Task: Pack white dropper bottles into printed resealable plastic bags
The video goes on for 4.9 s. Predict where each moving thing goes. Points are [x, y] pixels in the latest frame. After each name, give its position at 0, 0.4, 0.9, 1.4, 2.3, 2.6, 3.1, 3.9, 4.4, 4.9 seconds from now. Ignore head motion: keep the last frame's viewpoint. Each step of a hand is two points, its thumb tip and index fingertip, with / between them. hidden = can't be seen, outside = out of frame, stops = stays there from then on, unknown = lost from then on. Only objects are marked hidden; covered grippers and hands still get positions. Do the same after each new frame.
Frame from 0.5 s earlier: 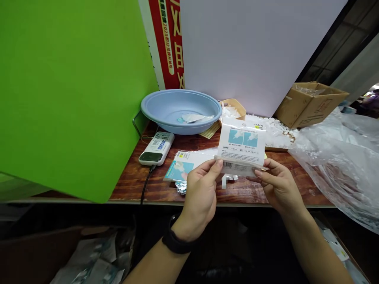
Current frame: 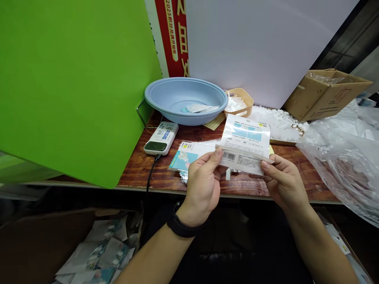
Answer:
printed resealable plastic bag: [245, 146] [243, 144] [249, 150] [247, 154] [216, 142] [217, 144] [219, 143] [220, 136] [223, 139] [222, 143]
left hand: [227, 146]/[229, 149] [224, 144]/[224, 149] [233, 147]/[231, 153] [228, 140]/[229, 149] [208, 141]/[209, 136] [208, 144]/[208, 139] [211, 144]/[210, 138] [203, 134]/[205, 137] [207, 139]/[207, 144] [211, 149]/[204, 154]
right hand: [262, 162]/[266, 168] [258, 161]/[257, 163] [262, 164]/[251, 162] [251, 175]/[246, 171] [223, 167]/[221, 167] [222, 164]/[220, 166] [226, 163]/[227, 168] [232, 155]/[232, 161] [234, 156]/[235, 165] [237, 156]/[236, 161]

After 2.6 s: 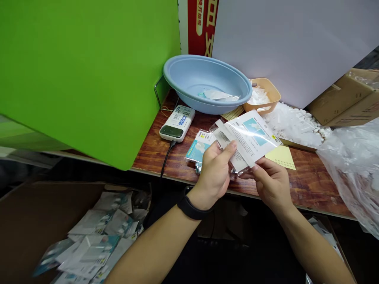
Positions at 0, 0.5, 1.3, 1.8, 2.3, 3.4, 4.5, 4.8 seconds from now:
printed resealable plastic bag: [248, 140] [249, 140] [252, 132] [253, 136] [251, 140] [265, 137] [304, 177] [294, 181]
left hand: [240, 139]/[238, 133] [243, 139]/[240, 133] [239, 127]/[237, 131] [239, 133]/[235, 138] [242, 146]/[232, 150] [256, 141]/[243, 147] [303, 174]/[294, 178] [291, 172]/[293, 177]
right hand: [251, 164]/[246, 165] [253, 163]/[252, 168] [261, 155]/[257, 161] [261, 156]/[260, 165] [264, 157]/[261, 161] [282, 150]/[279, 163] [307, 175]/[307, 176] [291, 169]/[284, 169]

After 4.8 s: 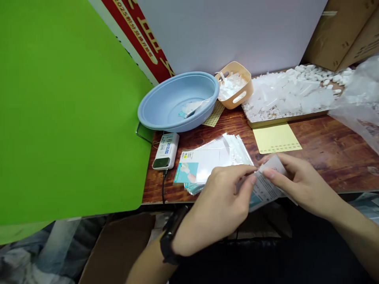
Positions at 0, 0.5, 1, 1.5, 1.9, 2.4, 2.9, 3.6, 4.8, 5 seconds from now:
printed resealable plastic bag: [266, 185] [232, 197] [226, 200] [242, 195] [257, 189] [263, 183] [255, 175] [272, 182] [246, 187] [226, 168]
left hand: [255, 178]/[264, 180] [225, 188]/[228, 198] [222, 193]/[221, 197] [235, 189]/[232, 194] [243, 186]/[243, 185] [264, 172]/[250, 181] [245, 161]/[234, 173] [242, 158]/[233, 172] [192, 141]/[191, 175] [185, 140]/[184, 166]
right hand: [260, 171]/[260, 169] [230, 186]/[243, 193] [227, 188]/[239, 194] [240, 186]/[248, 192] [254, 181]/[268, 189] [259, 173]/[281, 183] [266, 170]/[261, 169] [298, 166]/[302, 174] [289, 141]/[301, 155] [264, 142]/[278, 153]

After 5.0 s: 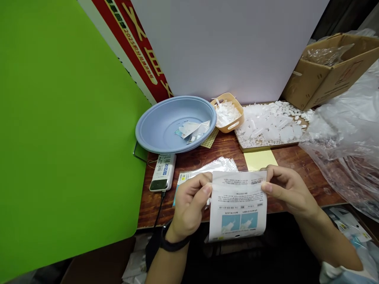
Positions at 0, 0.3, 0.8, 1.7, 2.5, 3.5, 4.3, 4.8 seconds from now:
printed resealable plastic bag: [238, 205] [243, 207] [266, 190] [252, 194] [260, 207] [258, 204] [257, 188] [247, 202]
left hand: [210, 185]/[206, 203] [218, 186]/[213, 203] [241, 177]/[241, 176] [249, 198]/[249, 175] [255, 206]/[244, 215] [255, 206]/[250, 204] [238, 183]/[237, 189] [224, 193]/[223, 202]
right hand: [262, 186]/[269, 191] [265, 183]/[271, 190] [287, 177]/[290, 184] [261, 192]/[267, 197] [262, 197]/[264, 202] [258, 194]/[263, 199] [271, 172]/[275, 175] [262, 180]/[267, 181]

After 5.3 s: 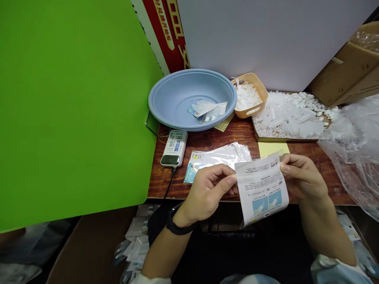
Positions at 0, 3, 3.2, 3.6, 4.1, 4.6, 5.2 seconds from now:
printed resealable plastic bag: [262, 189] hidden [264, 190] [286, 180] [288, 238] [267, 231] [247, 222]

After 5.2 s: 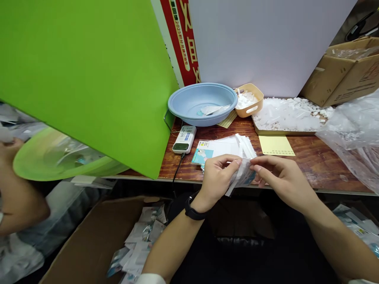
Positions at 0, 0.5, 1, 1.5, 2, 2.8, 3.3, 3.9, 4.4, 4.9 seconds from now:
printed resealable plastic bag: [243, 175] [248, 173] [251, 175] [247, 173] [244, 173] [241, 175] [238, 178] [237, 176] [234, 174] [234, 171]
left hand: [242, 160]/[244, 164] [246, 161]/[250, 165] [250, 163]/[255, 167] [249, 163]/[254, 168] [250, 167]/[256, 173] [242, 163]/[246, 168] [237, 162]/[241, 166] [234, 160]/[237, 162] [231, 160]/[233, 161] [228, 159]/[230, 163]
right hand: [252, 168]/[248, 166] [253, 168]/[249, 167] [254, 165]/[249, 165] [250, 166]/[250, 169] [254, 168]/[257, 174] [248, 166]/[249, 170] [246, 168]/[252, 169] [247, 169]/[241, 164] [246, 170]/[233, 160] [245, 169]/[232, 158]

